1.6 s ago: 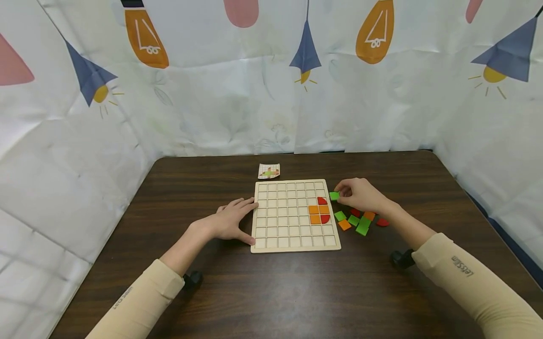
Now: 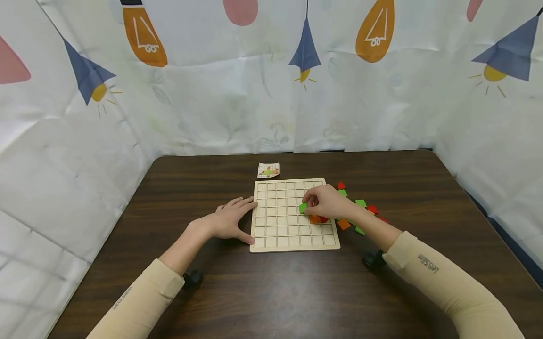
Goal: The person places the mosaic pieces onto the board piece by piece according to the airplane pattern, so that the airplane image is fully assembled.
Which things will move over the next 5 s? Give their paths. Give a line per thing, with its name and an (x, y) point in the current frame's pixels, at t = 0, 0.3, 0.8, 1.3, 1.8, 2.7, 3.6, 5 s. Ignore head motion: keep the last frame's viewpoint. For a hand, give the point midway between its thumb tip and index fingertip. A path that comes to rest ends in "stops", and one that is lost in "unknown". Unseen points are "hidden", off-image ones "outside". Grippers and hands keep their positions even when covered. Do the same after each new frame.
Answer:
green square tile: (343, 193) (343, 193) (343, 193) hidden hidden (340, 196) (339, 196) (321, 206)
right hand: (296, 210) (295, 211) (300, 209) (314, 205) (329, 196) (337, 196) (336, 199) (317, 209)

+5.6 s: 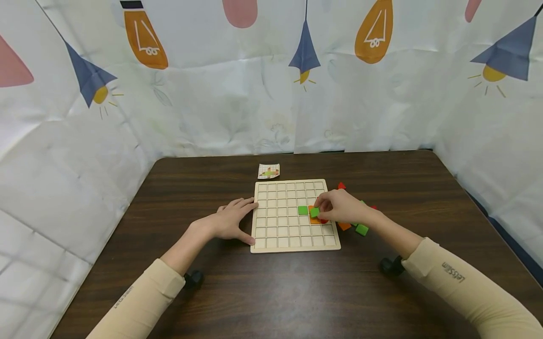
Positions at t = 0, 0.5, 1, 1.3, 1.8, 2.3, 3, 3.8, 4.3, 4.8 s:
green square tile: (315, 212) (307, 217) stops
green square tile: hidden hidden hidden hidden hidden hidden (340, 216) (338, 208) (337, 208) (334, 204)
right hand: (310, 215) (302, 220) (298, 222) (299, 222) (299, 223) (311, 216) (329, 213) (333, 211) (333, 210) (330, 206)

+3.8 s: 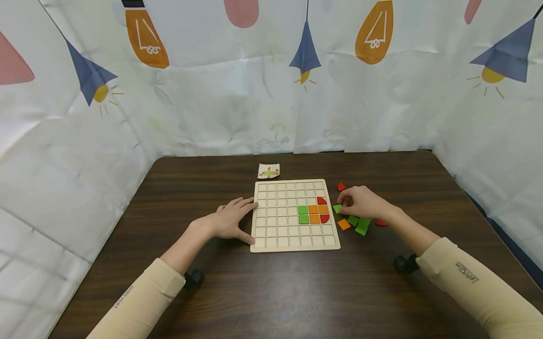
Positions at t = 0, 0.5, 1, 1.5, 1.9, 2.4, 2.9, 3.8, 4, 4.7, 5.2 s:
green square tile: (338, 208) (337, 208) (334, 204) (323, 203) (316, 204) (307, 206) (297, 207) (292, 210) stops
right hand: (333, 211) (333, 210) (330, 206) (320, 205) (311, 206) (301, 207) (291, 209) (286, 212) (286, 212) (320, 196) (342, 197)

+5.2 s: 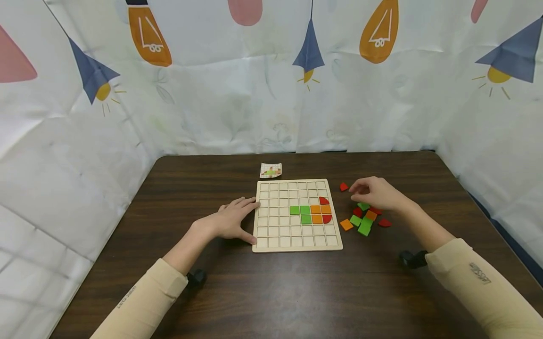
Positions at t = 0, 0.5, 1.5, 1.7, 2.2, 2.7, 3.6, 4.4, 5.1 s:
green square tile: (363, 205) (363, 205) (358, 200) (358, 201) (355, 198) (347, 195) (324, 200) (307, 209) (298, 215)
right hand: (345, 197) (357, 204) (354, 202) (354, 203) (351, 200) (343, 197) (320, 202) (303, 212) (292, 218)

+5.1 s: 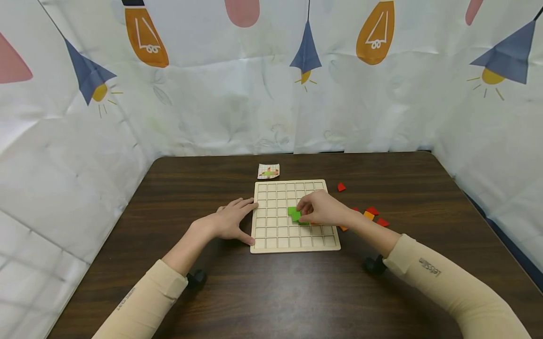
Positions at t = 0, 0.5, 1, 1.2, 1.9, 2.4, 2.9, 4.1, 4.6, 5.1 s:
green square tile: (353, 221) (353, 221) (353, 221) (353, 221) (353, 221) (353, 221) (352, 220) (342, 202) stops
right hand: (290, 219) (288, 222) (288, 221) (292, 218) (315, 214) (333, 216) (344, 219) (338, 202) (340, 204) (335, 202)

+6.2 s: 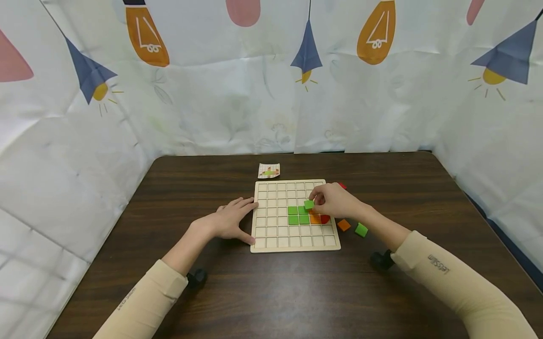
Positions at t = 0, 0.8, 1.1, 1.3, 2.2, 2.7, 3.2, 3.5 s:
green square tile: (309, 204) (290, 208) (287, 209) (285, 209) stops
right hand: (304, 207) (284, 211) (280, 211) (278, 211) (275, 212) (285, 211) (303, 212) (317, 213)

